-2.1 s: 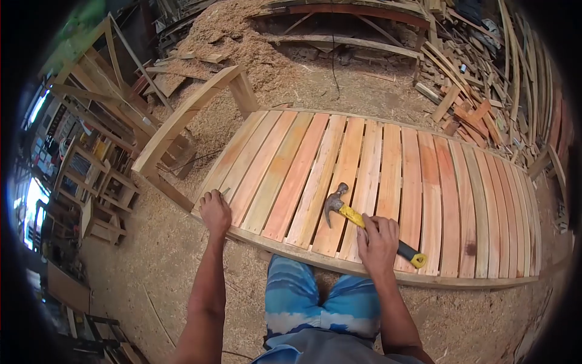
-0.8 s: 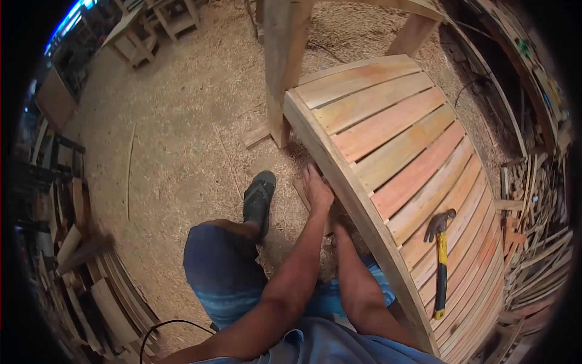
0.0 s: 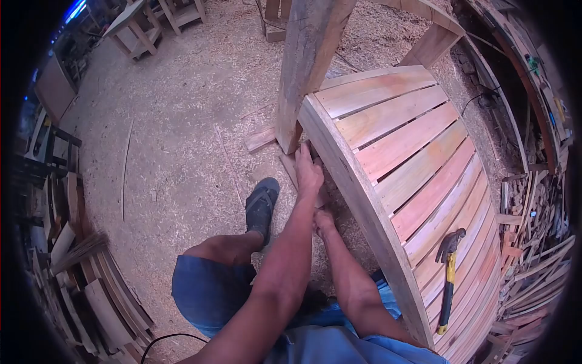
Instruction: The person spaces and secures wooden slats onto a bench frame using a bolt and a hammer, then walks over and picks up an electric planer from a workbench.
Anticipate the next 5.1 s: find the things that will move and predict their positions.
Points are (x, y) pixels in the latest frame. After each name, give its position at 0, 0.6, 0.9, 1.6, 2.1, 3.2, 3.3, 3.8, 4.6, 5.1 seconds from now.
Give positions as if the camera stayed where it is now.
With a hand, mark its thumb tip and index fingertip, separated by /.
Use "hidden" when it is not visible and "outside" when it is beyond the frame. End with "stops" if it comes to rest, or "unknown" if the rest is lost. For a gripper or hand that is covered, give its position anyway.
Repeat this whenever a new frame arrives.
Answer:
claw hammer with yellow and black handle: (449, 276) (449, 276) (449, 276) (424, 247) (356, 143) (489, 94) (435, 90) (499, 106) (376, 145) (533, 173)
small metal bolt: hidden hidden hidden (257, 87) (260, 84) (311, 99) (311, 98) (312, 97) (312, 97) (318, 106)
flat reddish wooden board: (300, 182) (311, 187) stops
left hand: (316, 159)/(308, 140) (318, 153)/(308, 137) (316, 150)/(306, 136) (255, 93)/(254, 76) (259, 85)/(257, 77) (305, 98)/(308, 94) (305, 98)/(308, 95) (304, 98)/(307, 96) (305, 101)/(305, 96) (311, 105)/(313, 102)
right hand: (309, 207)/(308, 206) (314, 250)/(316, 228) (454, 287)/(467, 270) (445, 264)/(453, 238) (366, 132)/(377, 93) unknown

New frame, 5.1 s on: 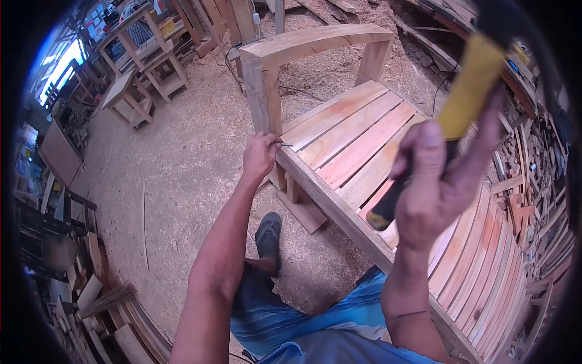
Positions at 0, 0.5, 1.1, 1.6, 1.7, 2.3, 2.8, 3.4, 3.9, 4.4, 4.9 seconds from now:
claw hammer with yellow and black handle: (450, 123) (339, 163) (447, 106) (362, 127) (405, 117) (350, 167) (342, 179) (496, 168) (408, 144) (367, 181) (512, 196)
small metal bolt: (283, 145) (283, 144) (278, 141) (282, 144) (283, 145) (282, 144) (294, 153) (296, 154) (297, 155) (302, 160) (304, 160)
left hand: (277, 146)/(279, 143) (278, 148)/(278, 145) (273, 142)/(274, 139) (278, 145)/(278, 143) (277, 145)/(278, 143) (277, 145)/(276, 142) (287, 155)/(289, 152) (290, 154)/(292, 150) (290, 155)/(292, 151) (295, 159)/(297, 155) (299, 159)/(300, 155)
right hand: (434, 122)/(484, 85) (331, 165)/(342, 129) (433, 92)/(488, 67) (350, 136)/(373, 90) (386, 121)/(426, 72) (344, 167)/(360, 130) (341, 189)/(353, 155) (518, 128)/(528, 112) (388, 168)/(419, 125) (363, 196)/(380, 154) (518, 183)/(523, 152)

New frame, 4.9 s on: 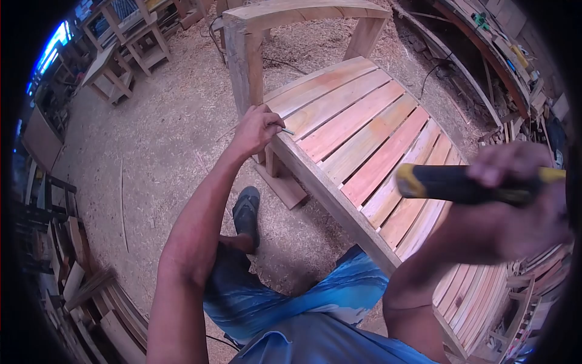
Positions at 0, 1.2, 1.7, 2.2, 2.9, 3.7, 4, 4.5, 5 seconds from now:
claw hammer with yellow and black handle: (514, 185) (320, 160) (411, 210) (404, 210) (404, 210) (404, 210) (404, 210) (404, 210) (395, 213)
short pale wooden stick: (272, 163) (272, 163) (272, 163) (263, 159) (271, 213) (263, 173) (278, 196) (244, 175) (226, 164)
left hand: (279, 130)/(281, 125) (270, 123)/(273, 119) (244, 158)/(252, 155) (278, 151)/(269, 151) (264, 196)/(266, 207) (257, 161)/(258, 166) (270, 185)/(270, 189) (239, 156)/(241, 164) (212, 140)/(219, 142)
right hand: (527, 169)/(531, 140) (318, 169)/(330, 135) (412, 228)/(422, 205) (376, 255)/(404, 221) (372, 252)/(399, 220) (366, 249)/(396, 218) (367, 251)/(397, 218) (367, 250)/(396, 218) (367, 250)/(390, 224)

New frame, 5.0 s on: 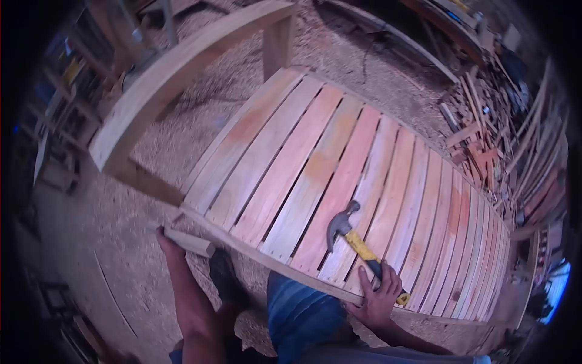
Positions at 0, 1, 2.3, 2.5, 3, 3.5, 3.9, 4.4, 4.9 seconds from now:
claw hammer with yellow and black handle: (366, 255) (397, 336) hidden hidden hidden hidden hidden (548, 265) (549, 226)
short pale wooden stick: (184, 240) (143, 357) (532, 296) (540, 301) (529, 312) (542, 280) hidden hidden hidden
left hand: (159, 224)/(168, 219) (156, 292)/(166, 289) (542, 286)/(533, 283) unknown
right hand: (346, 301)/(364, 270) (380, 342)/(384, 320) unknown

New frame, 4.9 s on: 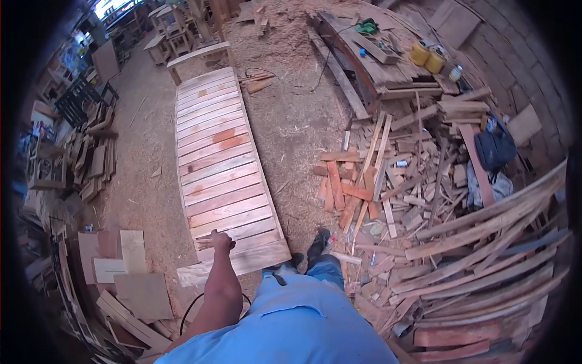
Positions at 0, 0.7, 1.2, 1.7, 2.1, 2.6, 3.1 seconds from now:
claw hammer with yellow and black handle: (357, 326) (402, 240) (370, 129) (391, 47) (392, 35) hidden hidden
left hand: (225, 234)/(218, 228) (242, 217)/(240, 216) (244, 104)/(242, 106) (335, 30)/(334, 31) (367, 27)/(366, 28) (329, 35)/(324, 37) (292, 66)/(288, 71)
right hand: (352, 325)/(354, 321) (397, 237)/(398, 238) (368, 134)/(369, 134) (387, 54)/(392, 51) (397, 40)/(396, 36) (371, 23)/(370, 27) (367, 19)/(366, 22)

